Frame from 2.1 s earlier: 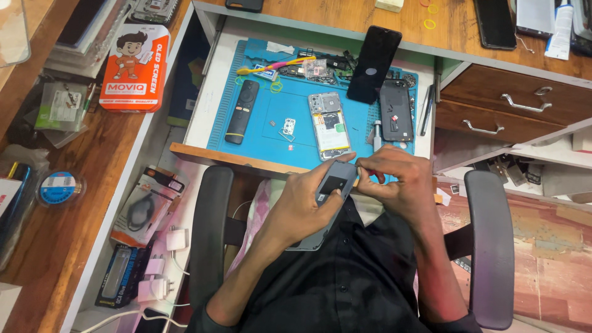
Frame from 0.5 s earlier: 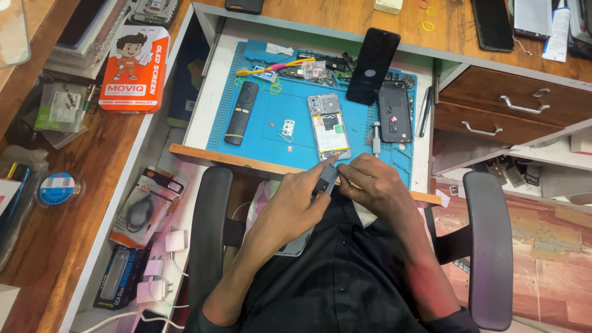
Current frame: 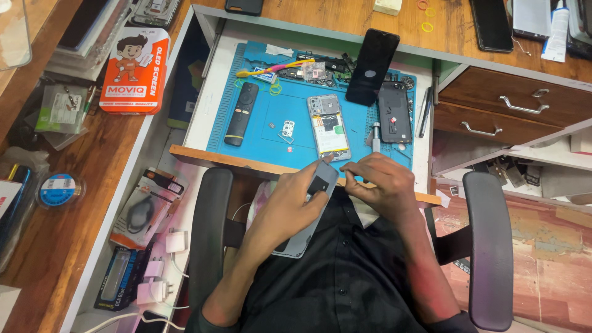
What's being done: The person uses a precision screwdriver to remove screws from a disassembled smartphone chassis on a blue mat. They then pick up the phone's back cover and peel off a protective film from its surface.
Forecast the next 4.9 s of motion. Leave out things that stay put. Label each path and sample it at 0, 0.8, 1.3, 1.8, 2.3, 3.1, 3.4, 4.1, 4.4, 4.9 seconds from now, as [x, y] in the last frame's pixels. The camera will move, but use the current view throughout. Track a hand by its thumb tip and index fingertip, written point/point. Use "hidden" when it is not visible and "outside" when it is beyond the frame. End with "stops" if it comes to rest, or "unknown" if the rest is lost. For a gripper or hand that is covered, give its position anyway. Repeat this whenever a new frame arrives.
grey phone back cover: [308, 209] [314, 207] [323, 207] [327, 205] [328, 204] [331, 202] [328, 203] [320, 220] [318, 224] [321, 203]
left hand: [323, 194]/[332, 154] [329, 195]/[338, 160] [340, 196]/[352, 144] [343, 190]/[354, 144] [341, 191]/[351, 145] [349, 186]/[358, 144] [346, 188]/[354, 144] [342, 208]/[348, 158] [329, 186]/[349, 166] [362, 197]/[352, 160]
right hand: [347, 173]/[348, 167] [485, 138]/[455, 154] [364, 168]/[357, 164] [358, 165]/[353, 162] [415, 141]/[408, 137] [365, 164]/[367, 156] [426, 140]/[426, 133] [352, 181]/[352, 170] [352, 181]/[351, 172] [350, 171]/[347, 157]

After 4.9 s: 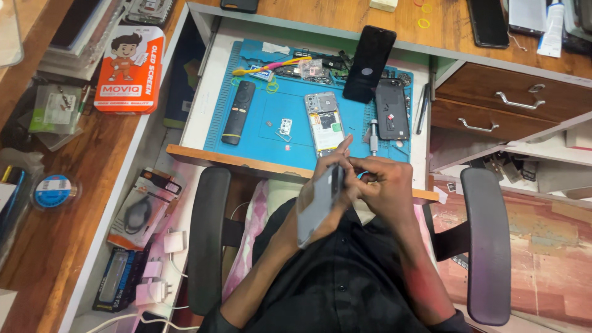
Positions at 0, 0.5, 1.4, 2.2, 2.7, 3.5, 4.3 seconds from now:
grey phone back cover: [320, 203] [320, 195] [294, 174] [300, 175] [314, 185] [299, 180] [320, 205]
left hand: [361, 196]/[351, 160] [346, 178]/[356, 162] [337, 177]/[339, 147] [337, 179]/[345, 154] [340, 180]/[352, 158] [336, 176]/[339, 148] [335, 180]/[343, 151]
right hand: [349, 171]/[347, 157] [359, 170]/[355, 159] [392, 157]/[401, 134] [345, 176]/[345, 169] [348, 174]/[354, 166] [354, 169]/[350, 162] [341, 168]/[342, 158]

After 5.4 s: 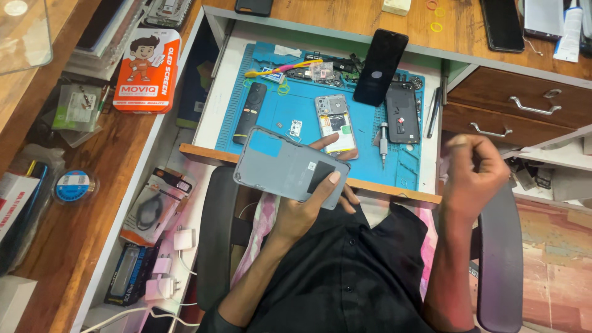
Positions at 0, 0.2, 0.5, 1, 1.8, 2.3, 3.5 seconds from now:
grey phone back cover: [290, 168] [297, 168] [307, 173] [315, 180] [318, 185] [312, 187] [303, 181]
left hand: [336, 176]/[336, 137] [341, 178]/[343, 140] [347, 186]/[352, 152] [348, 185]/[358, 159] [352, 186]/[362, 165] [348, 188]/[356, 164] [338, 180]/[340, 154]
right hand: [450, 142]/[443, 145] [389, 166]/[395, 149] [354, 176]/[346, 172] [357, 179]/[351, 172] [358, 179]/[351, 174] [358, 181]/[348, 174] [371, 174]/[365, 163]

